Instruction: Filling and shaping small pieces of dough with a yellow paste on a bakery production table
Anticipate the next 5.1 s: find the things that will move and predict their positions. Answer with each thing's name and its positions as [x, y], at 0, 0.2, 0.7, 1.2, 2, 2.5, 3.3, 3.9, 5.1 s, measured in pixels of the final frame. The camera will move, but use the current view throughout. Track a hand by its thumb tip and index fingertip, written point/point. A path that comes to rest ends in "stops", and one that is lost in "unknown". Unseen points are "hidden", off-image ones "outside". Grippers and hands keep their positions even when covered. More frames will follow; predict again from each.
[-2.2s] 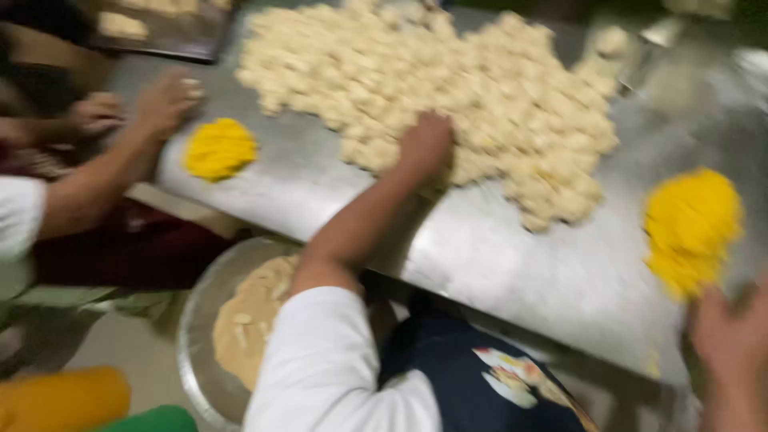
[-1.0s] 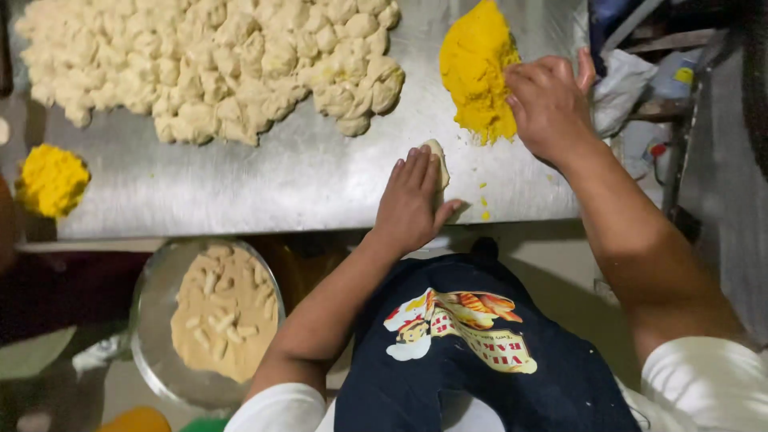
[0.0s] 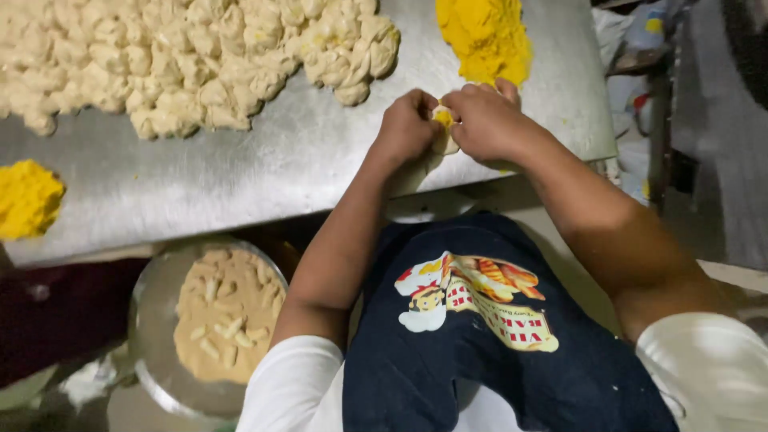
small dough piece: [444, 130] [444, 132] [445, 128] [424, 144] [428, 136] [436, 181] [215, 340] hidden hidden
left hand: [436, 130]/[434, 115] [448, 173]/[453, 150] [454, 162]/[444, 137] [451, 228]/[450, 193] [449, 222]/[455, 175] [434, 183]/[421, 146] [216, 323]/[208, 336] [263, 107]/[264, 96] [472, 194]/[442, 148]
right hand: [455, 131]/[454, 108] [470, 177]/[452, 144] [458, 156]/[453, 143] [445, 144]/[451, 141] [379, 80]/[381, 25] [454, 193]/[454, 161] [512, 83]/[512, 54] [492, 110]/[503, 85] [490, 80]/[496, 80]

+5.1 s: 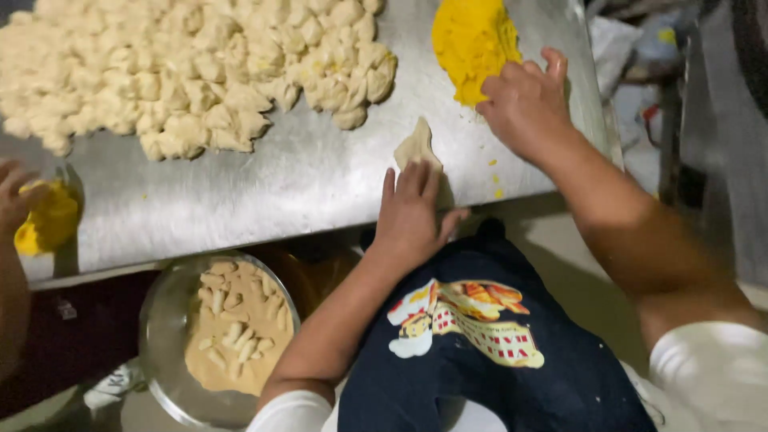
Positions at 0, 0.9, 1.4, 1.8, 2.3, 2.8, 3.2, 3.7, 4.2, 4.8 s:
small dough piece: [418, 150] [411, 152] [420, 150] [417, 148] [420, 151] [399, 163] [407, 149] [397, 158] [421, 154] [421, 159]
pinch of yellow paste: hidden [491, 153] [419, 152] [420, 158] hidden hidden hidden hidden hidden hidden
left hand: [466, 214]/[437, 168] [394, 172]/[383, 138] [418, 171]/[399, 154] [421, 197]/[422, 174] [425, 211]/[420, 161] [432, 245]/[433, 196] [440, 234]/[442, 175] [380, 197]/[374, 163] [411, 152]/[411, 130] [416, 170]/[403, 148]
right hand: [486, 101]/[493, 100] [494, 153]/[498, 149] [446, 150]/[425, 113] [443, 199]/[429, 169] [418, 199]/[424, 165] [401, 162]/[410, 112] [391, 151]/[411, 131] [397, 193]/[397, 141] [421, 155]/[436, 121] [418, 172]/[435, 156]

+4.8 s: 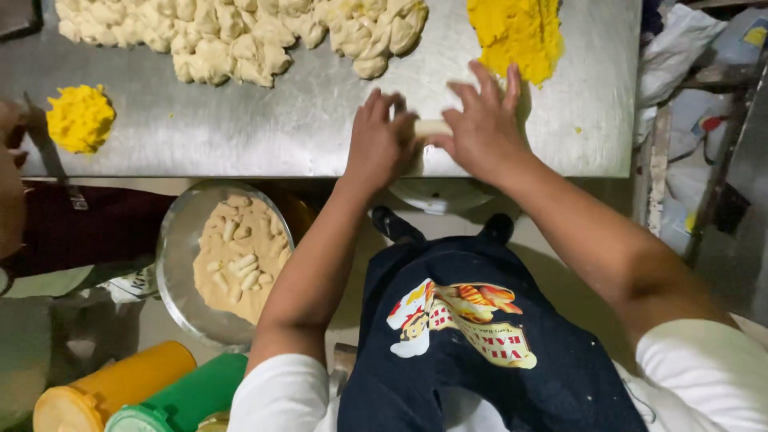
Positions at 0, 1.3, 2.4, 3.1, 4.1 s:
left hand: [424, 139]/[415, 115] [294, 89]/[275, 55] [425, 211]/[440, 152] [414, 138]/[428, 116] [418, 159]/[417, 121]
right hand: [425, 141]/[447, 128] [390, 156]/[396, 102] [501, 62]/[512, 41] [402, 161]/[428, 152] [414, 153]/[424, 103]

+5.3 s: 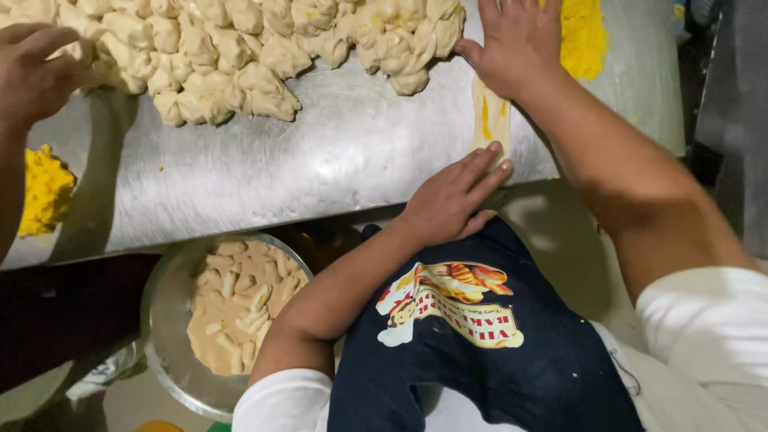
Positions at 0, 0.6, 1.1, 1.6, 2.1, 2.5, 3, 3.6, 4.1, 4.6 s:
small dough piece: [491, 120] [490, 147] [393, 224] hidden hidden hidden hidden hidden hidden hidden
small dough piece: hidden hidden hidden hidden hidden outside [452, 102] [397, 168] [353, 186] [379, 206]
left hand: [489, 205]/[504, 162] [480, 147]/[474, 115] [392, 249]/[383, 238] [342, 142]/[316, 128] outside outside [423, 56]/[427, 42] [379, 146]/[386, 146] [346, 199]/[339, 174] [396, 215]/[392, 202]

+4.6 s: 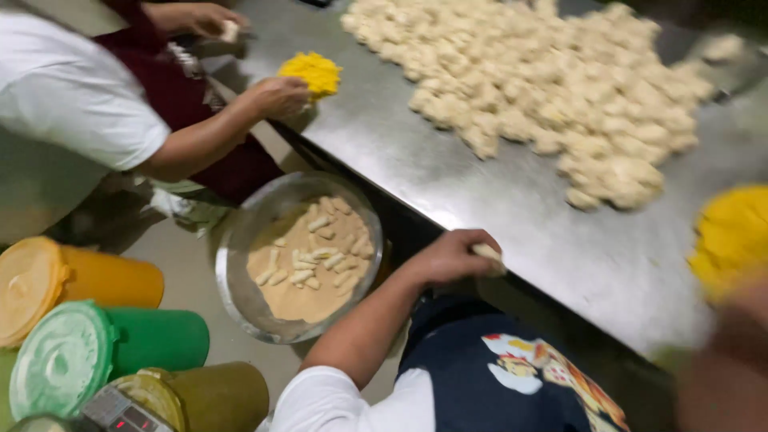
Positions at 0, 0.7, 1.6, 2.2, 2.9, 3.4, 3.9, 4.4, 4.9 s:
small dough piece: [487, 254] [643, 267] [636, 266] [640, 265] [616, 265] [624, 263] [631, 260] [598, 280] [481, 243]
left hand: [493, 270]/[497, 260] [627, 324]/[646, 282] [623, 242]/[634, 238] [610, 291]/[628, 284] [569, 317]/[595, 276] [577, 332]/[606, 304] [579, 320]/[624, 300] [591, 271]/[613, 244] [476, 254]/[468, 238]
right hand: [736, 259]/outside outside [593, 284]/[629, 276] [631, 314]/[639, 279] [586, 295]/[624, 273] [586, 254]/[613, 256] [639, 201]/[691, 176] [574, 291]/[623, 273] [693, 319]/[722, 298]

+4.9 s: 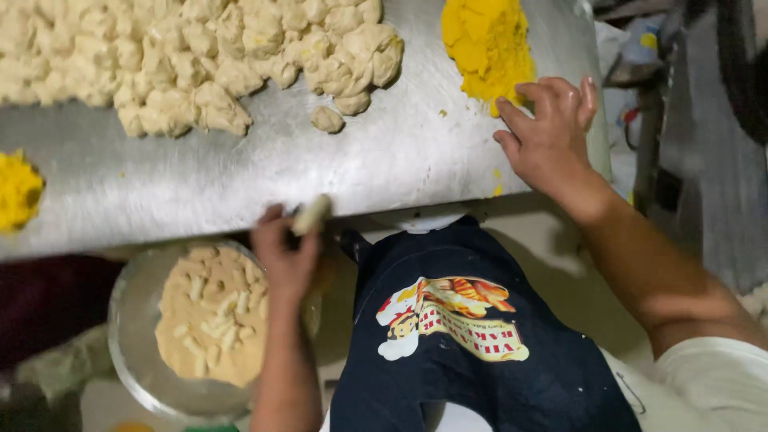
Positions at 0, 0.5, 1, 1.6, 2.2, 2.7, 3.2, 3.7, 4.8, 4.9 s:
small dough piece: hidden hidden hidden [196, 139] [346, 161] [421, 155] [421, 157] [430, 153] [425, 158] [425, 159]
pinch of yellow paste: hidden hidden hidden hidden hidden hidden hidden hidden [458, 116] [436, 133]
left hand: [316, 227]/[296, 222] [261, 239]/[236, 243] [362, 74]/[355, 72] [200, 123]/[202, 115] [352, 171]/[340, 172] [425, 163]/[407, 147] [421, 180]/[427, 161] [419, 149]/[417, 146] [422, 190]/[421, 175] [400, 159]/[406, 140]
right hand: [498, 138]/[502, 108] [459, 132]/[455, 94] [408, 163]/[411, 130] [338, 124]/[334, 74] [364, 169]/[344, 146] [485, 132]/[485, 94] [495, 78]/[497, 62] [497, 97]/[502, 84] [443, 168]/[466, 118] [418, 181]/[438, 141]

